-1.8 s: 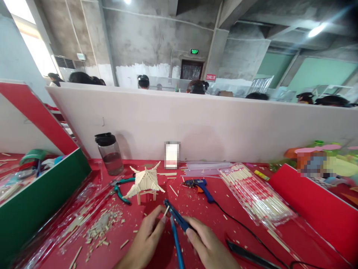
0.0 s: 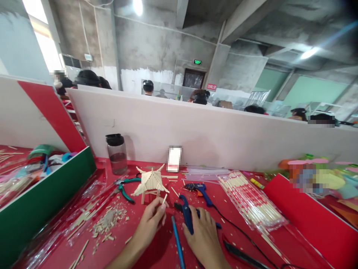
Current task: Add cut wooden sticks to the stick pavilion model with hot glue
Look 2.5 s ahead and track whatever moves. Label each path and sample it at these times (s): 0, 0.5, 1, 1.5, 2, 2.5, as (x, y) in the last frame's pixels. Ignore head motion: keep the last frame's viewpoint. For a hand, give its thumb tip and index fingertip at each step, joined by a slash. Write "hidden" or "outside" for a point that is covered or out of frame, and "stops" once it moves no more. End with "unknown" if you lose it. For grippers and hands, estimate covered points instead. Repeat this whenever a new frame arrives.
dark blue cutting pliers: (187, 215) (186, 233) stops
right hand: (187, 223)/(189, 208) (170, 196)/(167, 184) (168, 194)/(163, 188) (168, 194)/(162, 189) (169, 195)/(163, 189) (192, 191)/(187, 189)

